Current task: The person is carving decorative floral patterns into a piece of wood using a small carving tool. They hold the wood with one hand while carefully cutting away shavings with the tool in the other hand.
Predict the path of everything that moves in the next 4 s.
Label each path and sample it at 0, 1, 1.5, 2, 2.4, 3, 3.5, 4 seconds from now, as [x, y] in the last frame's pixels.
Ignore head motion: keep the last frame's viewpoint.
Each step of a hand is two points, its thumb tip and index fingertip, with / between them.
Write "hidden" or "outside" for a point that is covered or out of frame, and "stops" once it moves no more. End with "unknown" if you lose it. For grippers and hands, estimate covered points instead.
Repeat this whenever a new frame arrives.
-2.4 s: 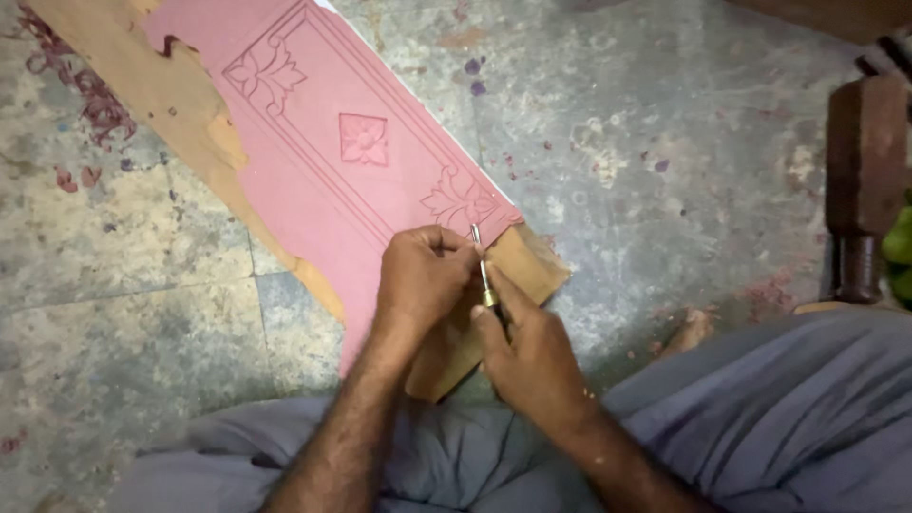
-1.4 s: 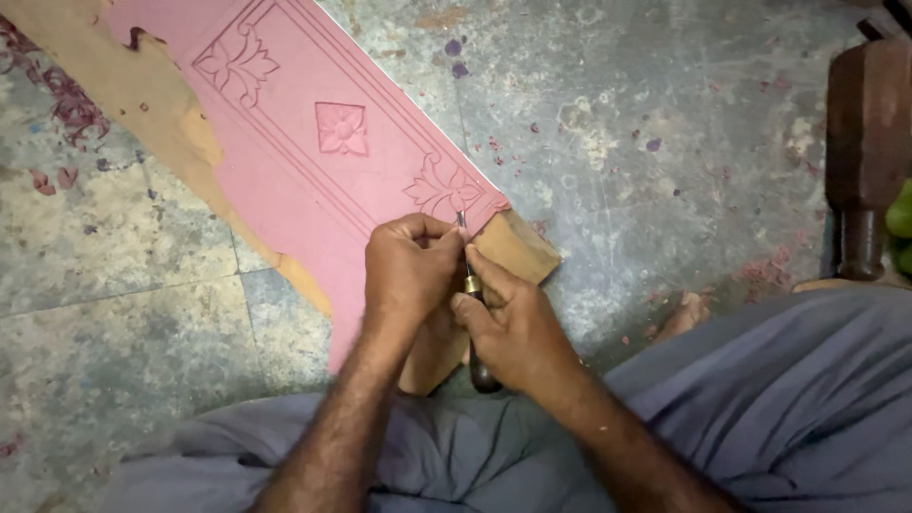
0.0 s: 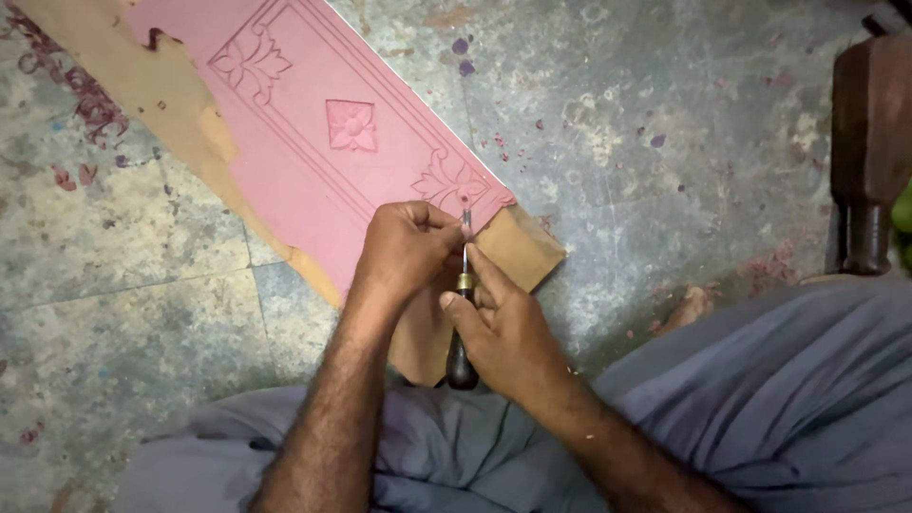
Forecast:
small carving gouge with dark handle: [466, 285] [483, 262] [504, 255] [477, 276] [475, 275] [477, 267] [489, 250] [496, 234]
left hand: [464, 227]/[460, 235] [457, 210]/[457, 212] [467, 222]/[462, 205] [468, 223]/[465, 231] [471, 222]/[467, 233] [465, 219]/[464, 226] [468, 205]/[466, 212] [464, 205]/[463, 208]
right hand: [446, 298]/[465, 245] [474, 276]/[466, 214] [497, 272]/[497, 220] [464, 291]/[472, 240] [461, 289]/[471, 247] [466, 283]/[470, 237] [478, 264]/[469, 213] [499, 248]/[485, 206]

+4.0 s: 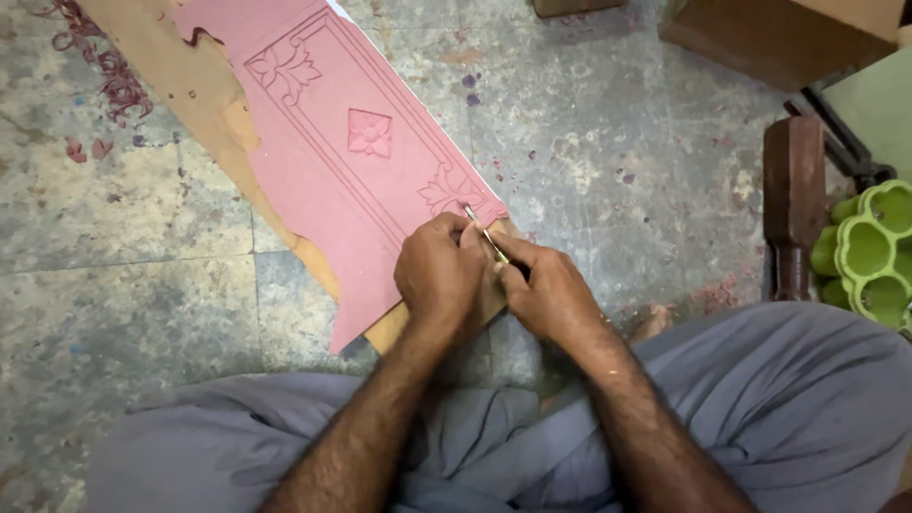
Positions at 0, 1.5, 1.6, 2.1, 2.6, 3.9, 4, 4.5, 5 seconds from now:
left hand: [474, 227]/[471, 231] [476, 230]/[486, 250] [478, 229]/[487, 253] [482, 223]/[493, 248] [449, 217]/[423, 183] [464, 227]/[465, 239] [462, 226]/[457, 216] [463, 235]/[456, 240] [473, 231]/[472, 251]
right hand: [501, 267]/[491, 230] [493, 267]/[506, 236] [513, 266]/[535, 242] [513, 267]/[516, 257] [517, 277]/[516, 251] [498, 264]/[486, 235] [510, 255]/[506, 227] [493, 273]/[490, 241] [495, 272]/[482, 243]

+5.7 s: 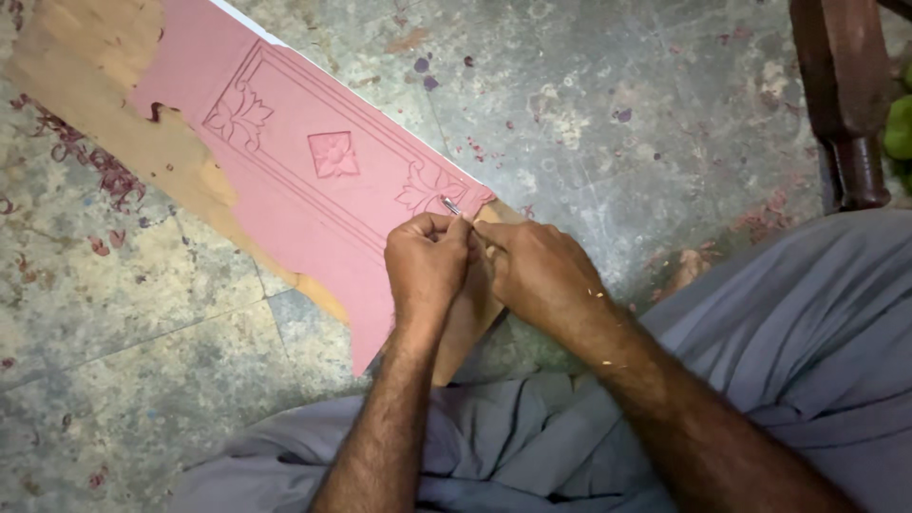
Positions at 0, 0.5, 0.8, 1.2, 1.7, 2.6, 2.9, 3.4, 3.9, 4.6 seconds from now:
small carving gouge with dark handle: [484, 239] [493, 233] [503, 251] [496, 254] [488, 238] [499, 252] [495, 260] [493, 250] [488, 244] [482, 248]
left hand: [463, 219]/[466, 233] [458, 214]/[445, 203] [449, 215]/[445, 223] [475, 221]/[475, 235] [462, 213]/[462, 226] [465, 218]/[465, 228] [476, 222]/[473, 234] [468, 212]/[470, 221] [466, 208]/[469, 218] [458, 210]/[461, 220]

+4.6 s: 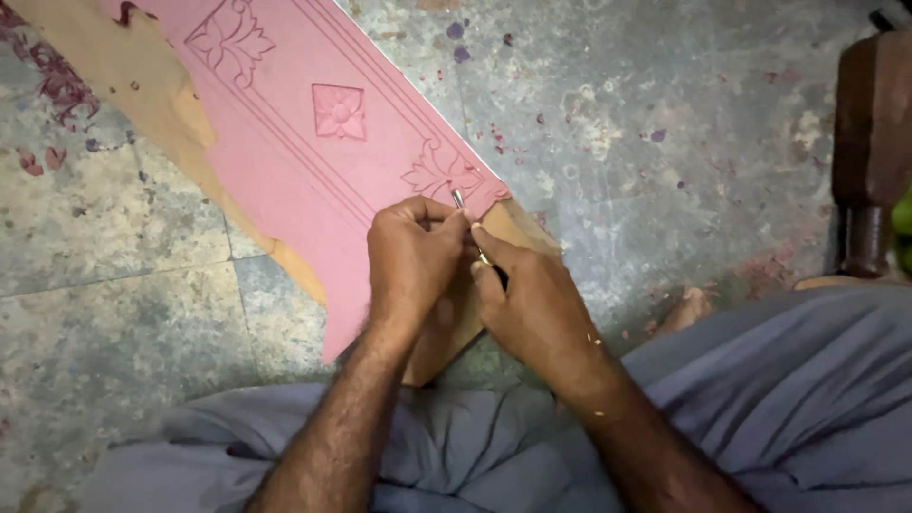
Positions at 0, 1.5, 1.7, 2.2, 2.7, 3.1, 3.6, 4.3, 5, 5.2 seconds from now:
small carving gouge with dark handle: [483, 258] [502, 267] [497, 261] [487, 261] [490, 255] [517, 235] [500, 269] [498, 262] [537, 240] [523, 254]
left hand: [463, 211]/[464, 222] [484, 226]/[481, 241] [478, 216]/[480, 234] [472, 214]/[471, 228] [472, 213]/[472, 224] [475, 237]/[463, 197] [480, 229]/[478, 241] [473, 224]/[474, 232] [502, 262]/[464, 208] [504, 250]/[474, 212]
right hand: [479, 265]/[477, 229] [500, 282]/[501, 239] [488, 267]/[487, 225] [482, 265]/[481, 229] [486, 260]/[481, 221] [513, 247]/[518, 196] [495, 281]/[498, 240] [495, 268]/[489, 232] [530, 248]/[537, 209] [523, 261]/[523, 217]

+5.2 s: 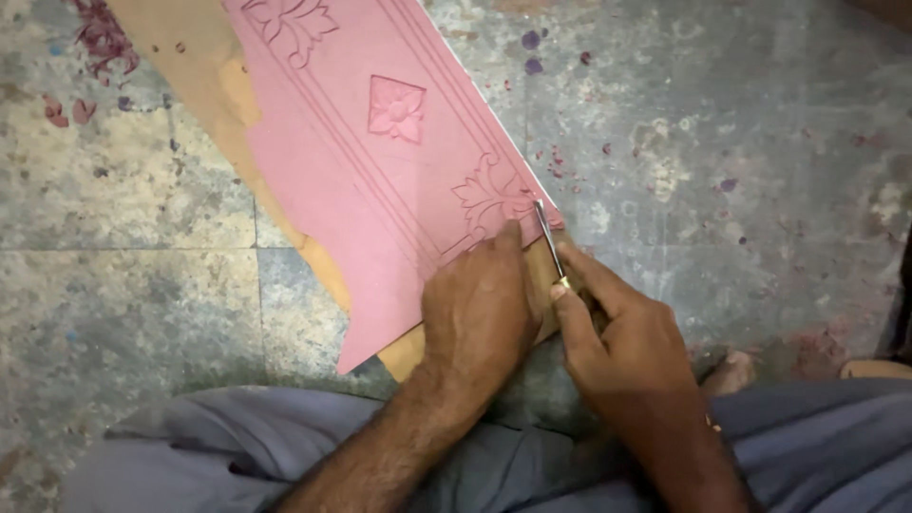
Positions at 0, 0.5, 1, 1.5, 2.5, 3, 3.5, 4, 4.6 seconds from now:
small carving gouge with dark handle: [563, 284] [539, 292] [539, 278] [535, 273] [555, 255] [525, 275] [524, 265] [517, 260] [563, 227]
left hand: [539, 274]/[510, 228] [521, 248]/[518, 255] [520, 241]/[510, 243] [515, 235]/[510, 243] [513, 246]/[500, 214] [510, 237]/[505, 248] [506, 225]/[507, 239] [503, 220]/[503, 231] [514, 245]/[501, 191]
right hand: [563, 291]/[566, 242] [534, 308]/[530, 253] [544, 299]/[542, 256] [532, 285]/[529, 236] [550, 263]/[553, 221] [525, 289]/[527, 248] [526, 278]/[521, 237] [525, 274]/[514, 239] [562, 251]/[566, 203]

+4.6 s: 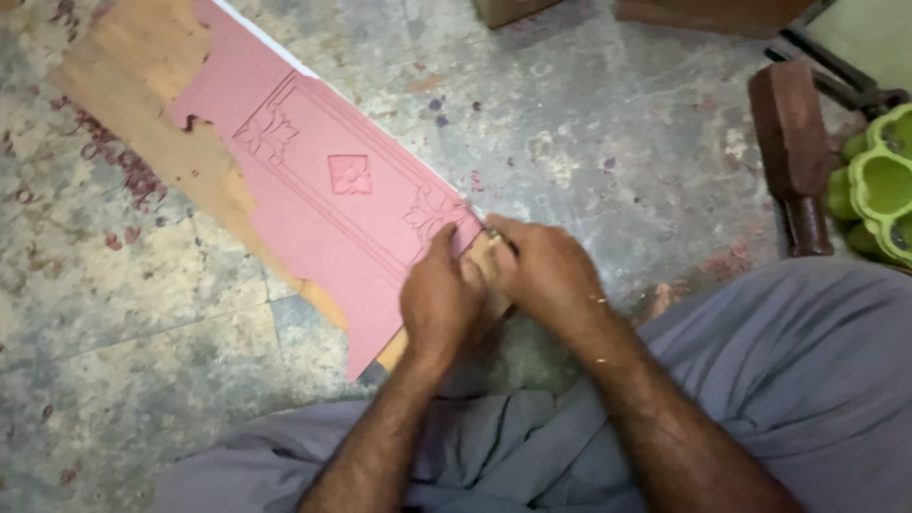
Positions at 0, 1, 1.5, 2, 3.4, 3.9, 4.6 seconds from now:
small carving gouge with dark handle: [493, 232] [482, 262] [477, 260] [501, 230] [517, 213] [523, 216] [515, 213]
tan wooden board: [225, 178] [225, 178] [225, 178] [225, 178] [225, 178] [225, 178] [226, 206]
left hand: [467, 259]/[450, 223] [461, 237]/[461, 248] [457, 236]/[456, 245] [490, 269]/[443, 219] [470, 259]/[459, 236] [447, 269]/[460, 239] [305, 268]/[277, 267]
right hand: [495, 247]/[492, 216] [480, 264]/[473, 239] [484, 265]/[468, 243] [490, 235]/[488, 217] [519, 228]/[515, 200] [529, 229]/[523, 208] [520, 229]/[516, 211]

